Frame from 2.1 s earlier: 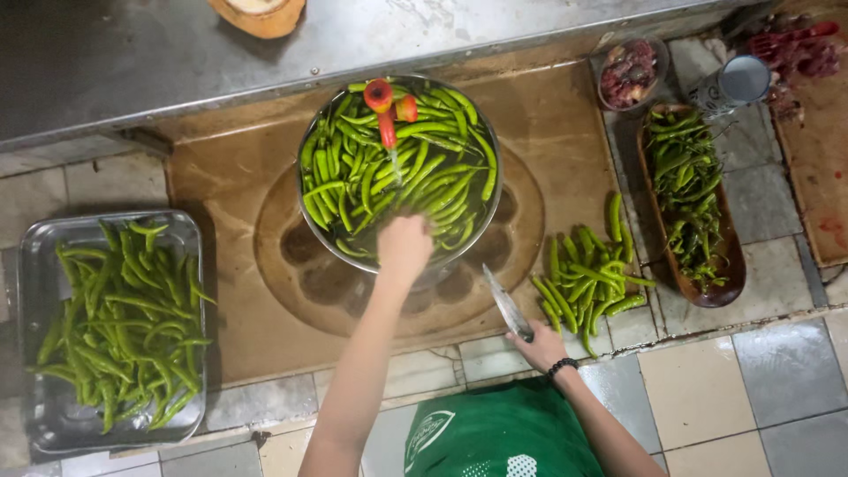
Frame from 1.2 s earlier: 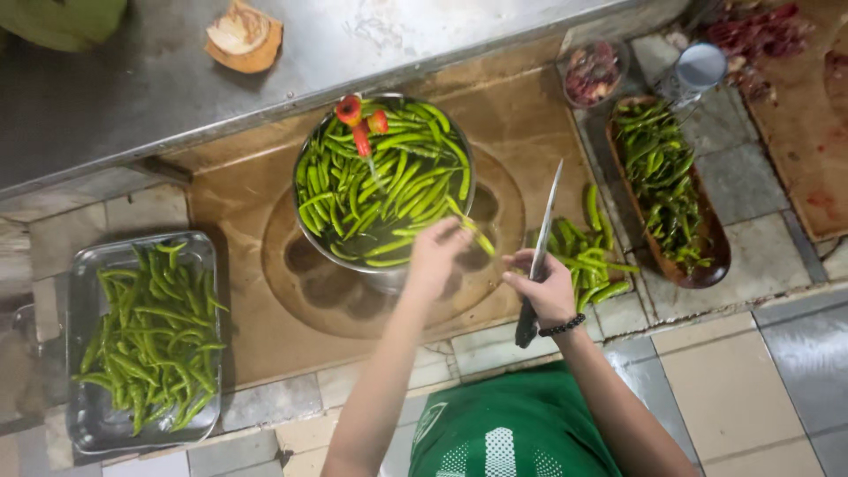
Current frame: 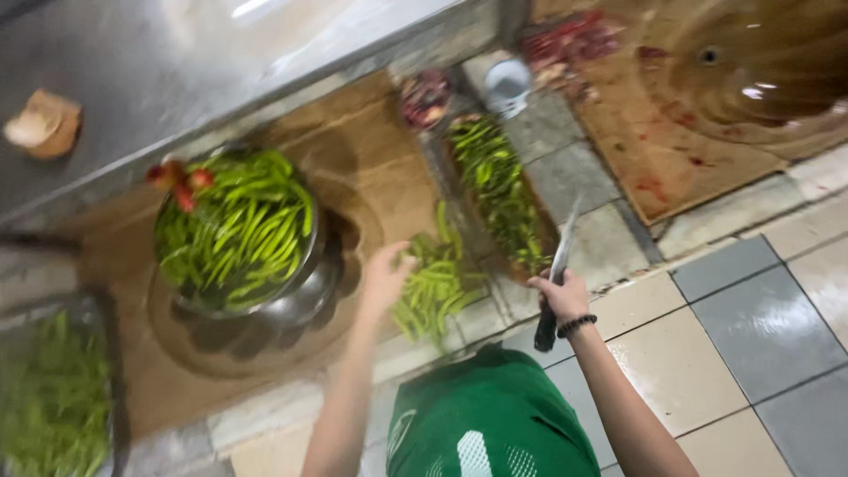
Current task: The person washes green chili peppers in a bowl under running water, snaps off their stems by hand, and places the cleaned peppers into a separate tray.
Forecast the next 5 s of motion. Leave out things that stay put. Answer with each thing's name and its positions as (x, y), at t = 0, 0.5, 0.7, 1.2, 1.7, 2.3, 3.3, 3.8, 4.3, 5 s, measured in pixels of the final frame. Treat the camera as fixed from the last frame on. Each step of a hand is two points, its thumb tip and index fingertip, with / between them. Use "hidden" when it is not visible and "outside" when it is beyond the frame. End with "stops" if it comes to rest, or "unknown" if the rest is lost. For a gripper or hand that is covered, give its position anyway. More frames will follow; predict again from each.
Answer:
black-handled kitchen knife: (556, 276) (418, 309) (412, 309) (436, 306) (403, 325) (382, 325) stops
small bunch of green chili peppers: hidden hidden hidden (249, 260) (258, 271) (278, 241) (299, 249) (290, 276) (275, 252) (262, 254)
left hand: (412, 259)/(405, 244) (279, 278)/(284, 268) (284, 275)/(292, 265) (244, 264)/(246, 249) (270, 274)/(267, 270) (282, 238)/(279, 234) (291, 257)/(290, 245) (289, 288)/(285, 276) (278, 261)/(287, 251) (240, 242)/(254, 232)
right hand: (530, 280)/(541, 278) (412, 335)/(423, 327) (404, 335)/(418, 329) (426, 326)/(437, 321) (409, 339)/(413, 329) (306, 256)/(307, 258) (324, 241)/(322, 240) (317, 258)/(314, 247) (298, 238)/(296, 243) (311, 253)/(316, 244)

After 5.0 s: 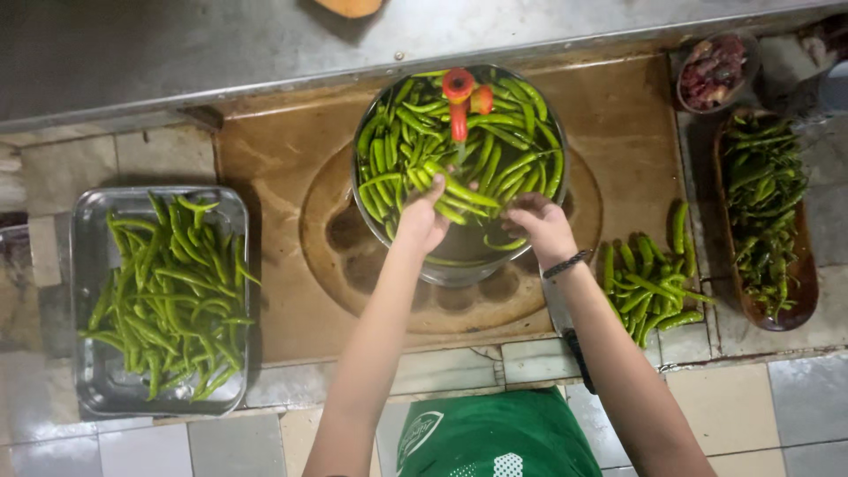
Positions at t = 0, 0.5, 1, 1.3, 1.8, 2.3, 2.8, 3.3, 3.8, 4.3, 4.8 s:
black-handled kitchen knife: (563, 322) (563, 322) (581, 301) (566, 309) (776, 296) (793, 299) (786, 287) (759, 293) (748, 309) (629, 300) (592, 303)
small bunch of green chili peppers: (457, 197) (445, 208) (474, 244) (512, 262) (678, 270) (712, 249) (688, 236) (622, 253) (612, 289) (500, 287) (280, 296)
left hand: (438, 176)/(451, 167) (437, 196)/(432, 188) (465, 239)/(460, 222) (512, 261)/(503, 244) (673, 267)/(670, 253) (718, 249)/(713, 247) (688, 221)/(696, 220) (644, 260)/(622, 254) (582, 247)/(616, 254) (451, 267)/(497, 248) (240, 298)/(274, 271)
right hand: (515, 213)/(514, 202) (512, 224)/(510, 197) (586, 332)/(606, 301) (560, 341)/(573, 312) (732, 294)/(727, 293) (776, 274)/(753, 291) (797, 274)/(763, 291) (760, 273)/(741, 290) (753, 279)/(728, 301) (639, 283)/(616, 300) (602, 280)/(585, 295)

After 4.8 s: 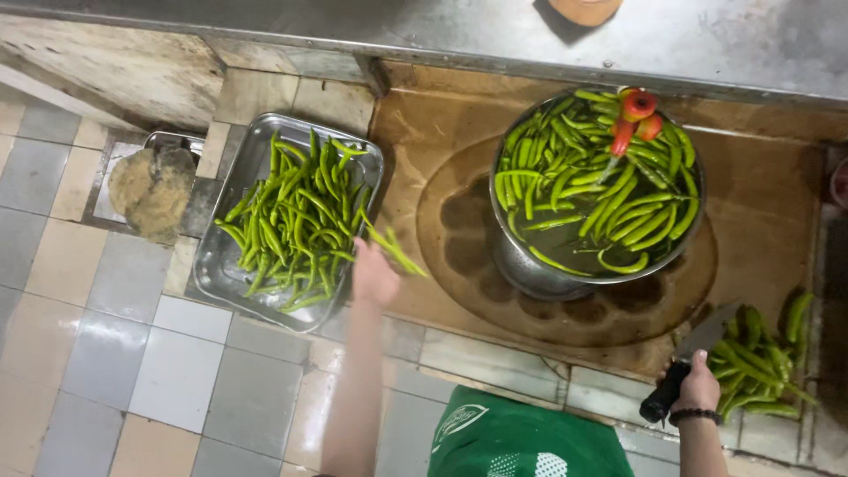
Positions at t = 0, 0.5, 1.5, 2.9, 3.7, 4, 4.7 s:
black-handled kitchen knife: (689, 360) (683, 351) (704, 357) (838, 313) stops
small bunch of green chili peppers: (390, 248) (369, 239) hidden hidden hidden hidden hidden
few green chili peppers: hidden hidden hidden (619, 186) (596, 228) (590, 239) (563, 254)
left hand: (359, 236)/(391, 224) (363, 243)/(360, 221) (577, 218)/(585, 202) (624, 186)/(631, 183) (603, 224)/(609, 226) (598, 235)/(605, 239) (551, 262)/(559, 253)
right hand: (705, 342)/(679, 352) (697, 345)/(673, 355) (659, 363)/(675, 364) (666, 202)/(661, 197) (644, 217)/(635, 216) (641, 222)/(621, 221) (634, 256)/(635, 243)

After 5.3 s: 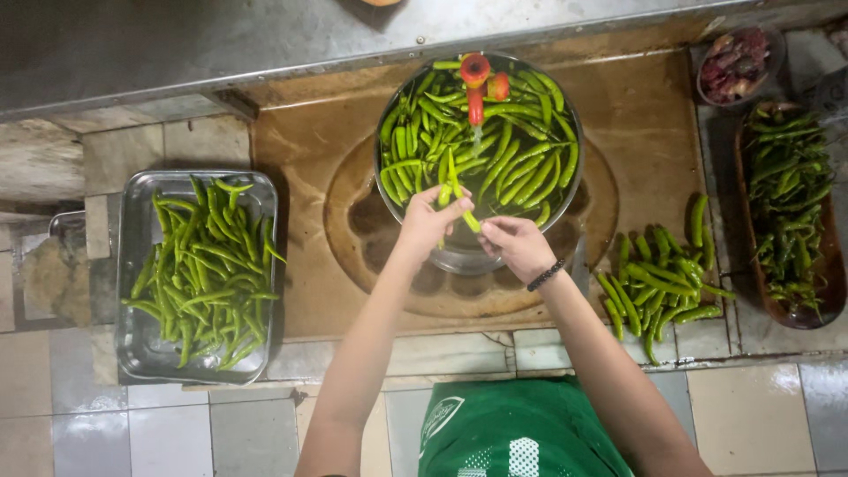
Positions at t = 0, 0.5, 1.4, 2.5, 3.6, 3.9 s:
few green chili peppers: (454, 195) (415, 229) hidden hidden hidden hidden
left hand: (470, 202)/(470, 196) (409, 212)/(417, 204) (467, 227)/(459, 197) (444, 214)/(457, 197) (486, 226)/(490, 204) (496, 231)/(491, 205)
right hand: (488, 227)/(480, 231) (526, 216)/(515, 223) (512, 225)/(501, 214) (666, 216)/(669, 208) (515, 229)/(510, 215) (507, 207)/(506, 205)

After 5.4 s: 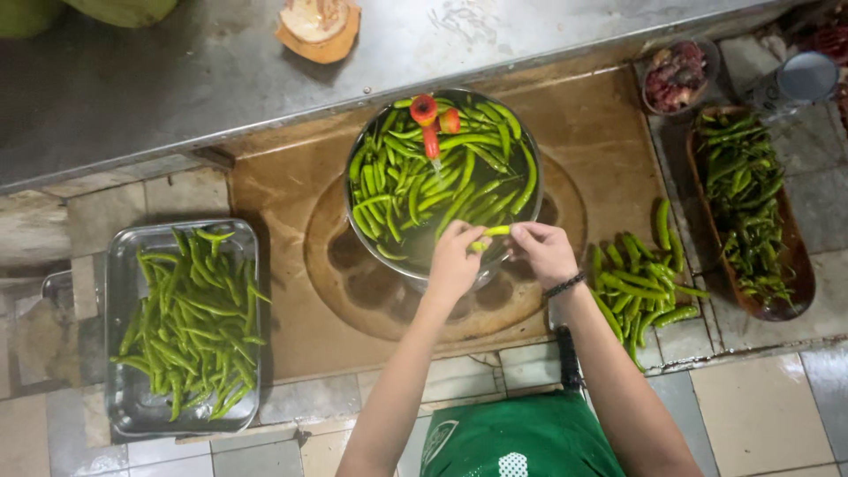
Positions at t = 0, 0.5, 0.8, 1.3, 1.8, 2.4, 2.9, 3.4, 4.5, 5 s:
green chili pepper: (492, 236) (477, 248) (274, 248) hidden hidden hidden hidden hidden hidden hidden
pair of green chili peppers: hidden hidden hidden hidden (477, 215) (472, 230) (457, 228) (434, 236) (441, 227) (438, 236)
left hand: (483, 242)/(483, 227) (454, 256)/(462, 242) (273, 270)/(273, 255) (307, 286)/(274, 266) (472, 240)/(471, 201) (468, 245)/(464, 222) (466, 241)/(459, 229) (449, 242)/(446, 226) (449, 240)/(450, 226) (445, 236)/(451, 231)
right hand: (516, 227)/(508, 229) (495, 243)/(499, 241) (475, 251)/(479, 241) (468, 246)/(463, 241) (491, 198)/(492, 193) (507, 215)/(505, 209) (483, 237)/(477, 222) (464, 242)/(460, 230) (468, 259)/(461, 255) (482, 259)/(475, 256)

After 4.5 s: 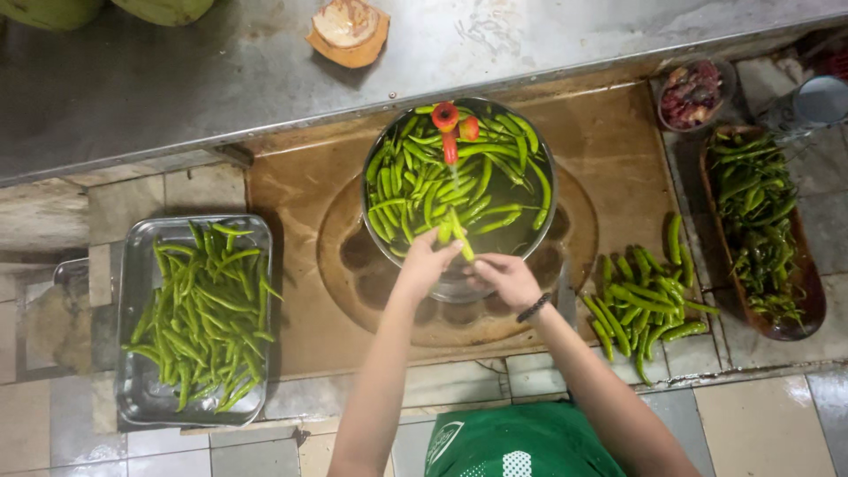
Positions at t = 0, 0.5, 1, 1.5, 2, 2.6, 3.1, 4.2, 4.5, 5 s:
black-handled kitchen knife: (567, 302) (567, 302) (567, 302) (549, 321) (676, 315) (813, 315) (791, 324) (560, 320) (555, 320) (549, 334)
pair of green chili peppers: (454, 233) (451, 241) (432, 259) (502, 306) (614, 333) (740, 301) (631, 267) (324, 298) hidden hidden
left hand: (462, 246)/(463, 233) (458, 242)/(464, 237) (444, 270)/(440, 261) (515, 320)/(500, 306) (619, 352)/(615, 334) (747, 318)/(740, 299) (643, 276)/(629, 258) (321, 300)/(321, 294) (237, 293)/(199, 290) (495, 220)/(505, 200)
right hand: (479, 265)/(472, 262) (492, 267)/(486, 263) (819, 253)/(823, 245) (538, 346)/(543, 324) (635, 339)/(634, 327) (769, 308)/(755, 315) (792, 294)/(755, 318) (544, 324)/(557, 336) (546, 333)/(568, 333) (542, 235)/(541, 223)

